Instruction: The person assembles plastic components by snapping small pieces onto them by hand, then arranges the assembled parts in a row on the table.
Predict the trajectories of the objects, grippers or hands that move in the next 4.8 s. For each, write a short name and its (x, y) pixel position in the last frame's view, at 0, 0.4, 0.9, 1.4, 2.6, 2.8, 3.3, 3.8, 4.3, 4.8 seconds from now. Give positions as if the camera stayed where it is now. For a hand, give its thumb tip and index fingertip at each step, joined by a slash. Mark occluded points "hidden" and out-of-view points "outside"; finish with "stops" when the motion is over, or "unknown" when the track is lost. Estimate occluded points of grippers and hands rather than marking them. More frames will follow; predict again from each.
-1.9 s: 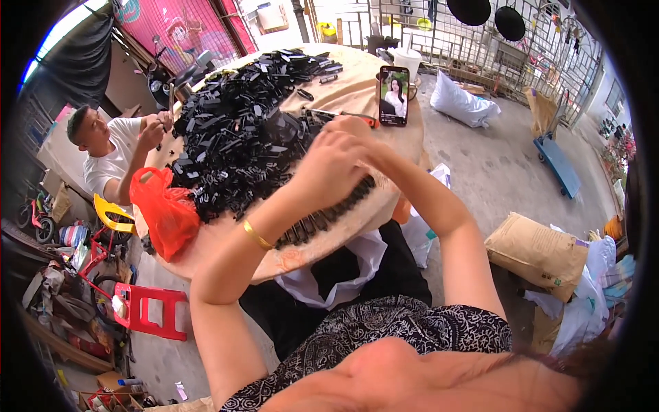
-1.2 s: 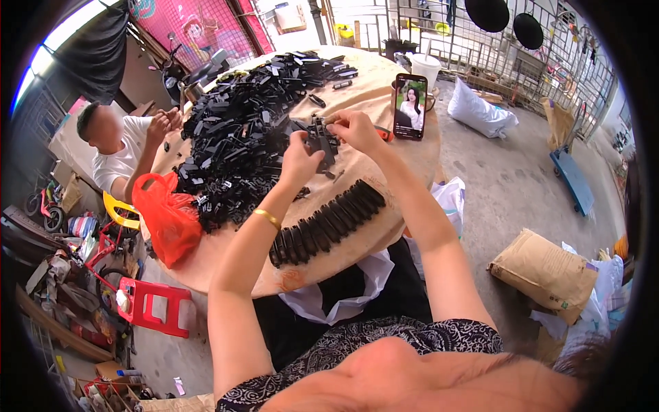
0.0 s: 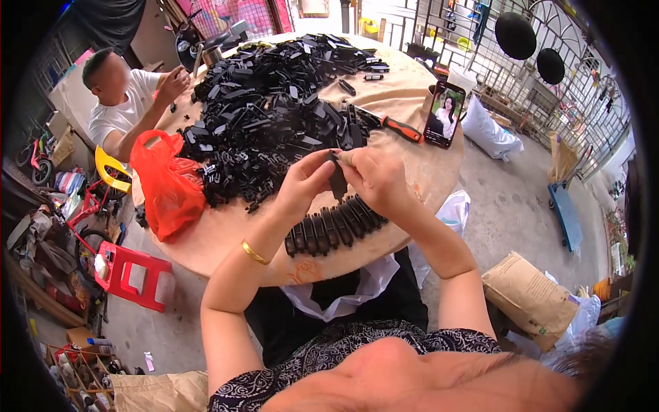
black plastic casing: (338, 179) (335, 188) (413, 164) (405, 187) stops
black plastic casing: hidden hidden hidden hidden (314, 171) (328, 175) (331, 177) (332, 181) (415, 170) (408, 185)
left hand: (330, 162)/(339, 153) (327, 163)/(337, 155) (322, 143)/(323, 131) (310, 151)/(309, 140) (310, 145)/(323, 148) (317, 153)/(334, 150) (322, 156)/(334, 151) (320, 159)/(330, 155) (366, 129)/(346, 131) (342, 119)/(334, 125)
right hand: (346, 163)/(347, 157) (343, 179)/(336, 158) (411, 169)/(414, 153) (402, 171)/(403, 168) (362, 131)/(362, 128) (342, 158)/(342, 153) (342, 167)/(344, 162) (332, 187)/(329, 164) (416, 173)/(416, 166) (381, 147)/(379, 144)

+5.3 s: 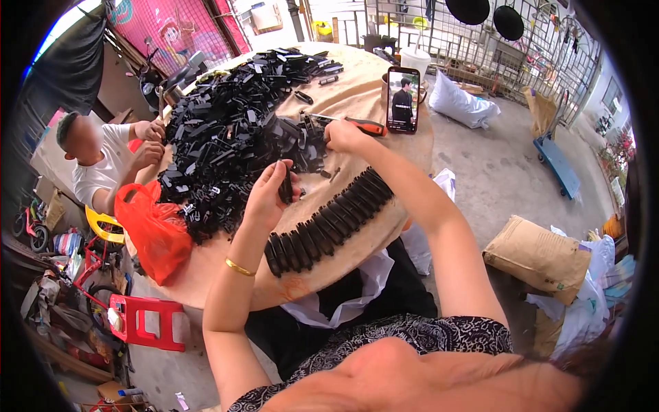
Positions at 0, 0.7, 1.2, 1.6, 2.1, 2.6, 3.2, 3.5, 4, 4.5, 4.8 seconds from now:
black plastic casing: (285, 185) (291, 192) (297, 167) (302, 180) (307, 176) (390, 165) (384, 175) stops
left hand: (276, 160)/(287, 161) (287, 169)/(298, 166) (298, 178)/(303, 163) (303, 176)/(311, 159) (308, 179)/(317, 163) (289, 132)/(298, 118) (292, 157)/(291, 148) (297, 173)/(301, 166) (295, 172)/(305, 162) (305, 177)/(313, 165) (304, 178)/(309, 162)
right hand: (329, 148)/(328, 140) (308, 167)/(307, 158) (318, 162)/(316, 156) (319, 162)/(318, 153) (315, 186)/(312, 165) (390, 168)/(389, 157) (339, 133)/(335, 133) (333, 128)/(332, 128) (316, 151)/(313, 149) (319, 164)/(314, 157) (318, 174)/(312, 165)

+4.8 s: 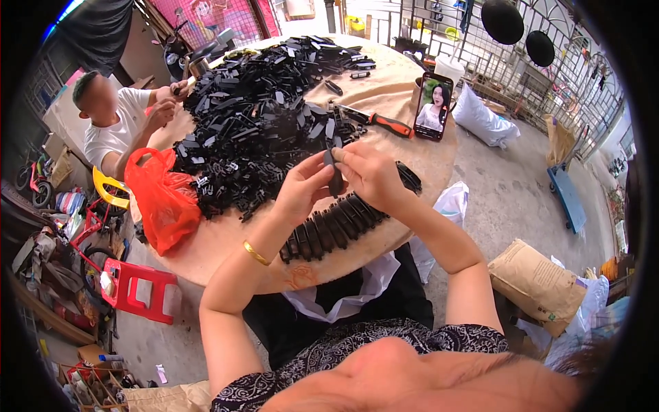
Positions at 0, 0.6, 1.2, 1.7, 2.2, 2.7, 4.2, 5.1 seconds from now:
black plastic casing: (334, 172) (419, 150) (414, 172) stops
black plastic casing: hidden hidden hidden (334, 114) (316, 149) (309, 160) (263, 244) (269, 245)
left hand: (330, 166)/(336, 151) (338, 151)/(336, 143) (336, 119)/(327, 114) (328, 124)/(322, 119) (314, 155)/(313, 139) (304, 147)/(311, 145) (258, 227)/(265, 222) (280, 152)/(291, 142)
right hand: (344, 165)/(340, 155) (417, 153)/(418, 134) (385, 139)/(385, 138) (363, 135)/(363, 133) (327, 131)/(319, 127) (319, 145)/(314, 137) (363, 114)/(362, 114) (295, 160)/(294, 144)

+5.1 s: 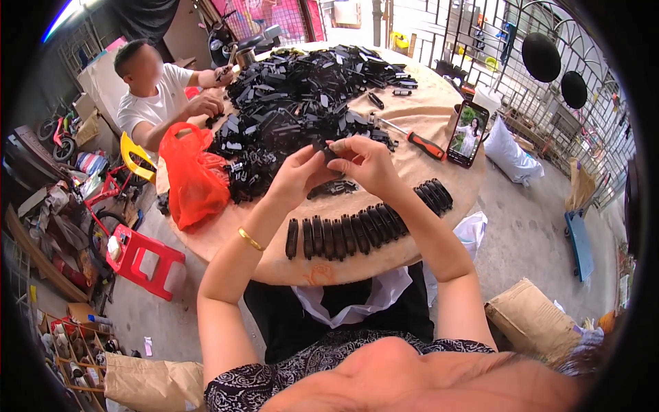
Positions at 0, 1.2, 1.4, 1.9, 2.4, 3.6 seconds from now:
black plastic casing: (325, 152) (319, 169) (320, 170) (318, 173) (327, 173) (291, 232)
left hand: (320, 151)/(332, 144) (312, 165)/(315, 151) (313, 164)/(320, 155) (314, 167)/(323, 158) (324, 171)/(333, 155) (286, 223)/(282, 208)
right hand: (334, 161)/(335, 146) (383, 151)/(384, 143) (383, 178)/(385, 173) (344, 157)/(345, 154) (340, 165)/(337, 156) (374, 177)/(379, 172)

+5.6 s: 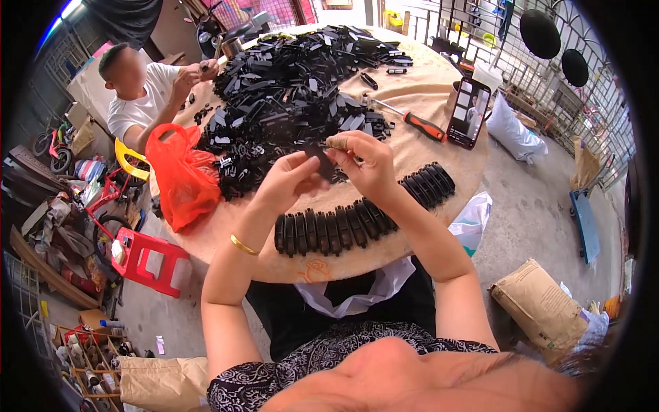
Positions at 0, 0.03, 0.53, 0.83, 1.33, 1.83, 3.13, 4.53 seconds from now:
black plastic casing: (321, 163) (323, 164) (325, 168) (329, 168) (320, 171) (258, 212) (278, 235) (278, 235)
left hand: (313, 157)/(326, 156) (315, 163)/(328, 163) (320, 162)/(327, 147) (325, 159)/(336, 149) (319, 161)/(330, 149) (256, 199)/(260, 201) (351, 124)/(344, 118) (319, 154)/(330, 149)
right hand: (336, 149)/(334, 141) (335, 151)/(333, 142) (334, 156)/(333, 146) (340, 151)/(338, 139) (327, 168)/(326, 151) (391, 134)/(393, 128) (377, 127)/(375, 116) (340, 157)/(339, 151)

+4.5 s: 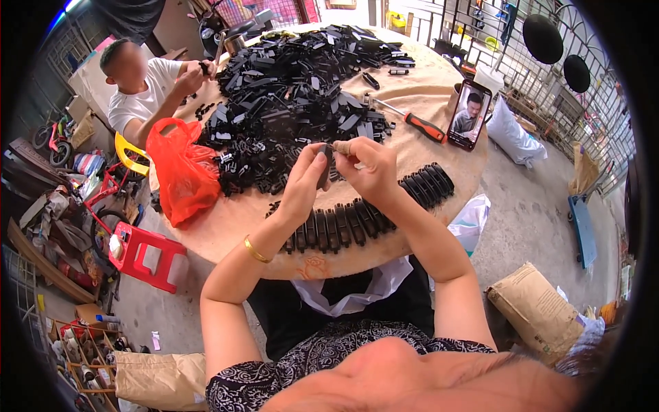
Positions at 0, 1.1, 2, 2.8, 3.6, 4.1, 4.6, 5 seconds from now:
black plastic casing: (324, 167) (314, 170) (260, 228) (260, 233) (260, 233) (260, 233) hidden hidden
black plastic casing: hidden hidden hidden hidden hidden (362, 134) (324, 161) (329, 151)
left hand: (319, 151)/(330, 147) (315, 163)/(324, 155) (263, 195)/(259, 191) (280, 166)/(273, 164) (347, 146)/(352, 144) (351, 143)/(355, 137) (308, 138)/(322, 145) (311, 146)/(317, 145)
right hand: (340, 155)/(339, 149) (330, 170)/(326, 158) (363, 158)/(368, 150) (356, 154)/(364, 151) (370, 126)/(379, 129) (370, 121)/(368, 116) (344, 152)/(340, 144) (346, 146)/(343, 143)

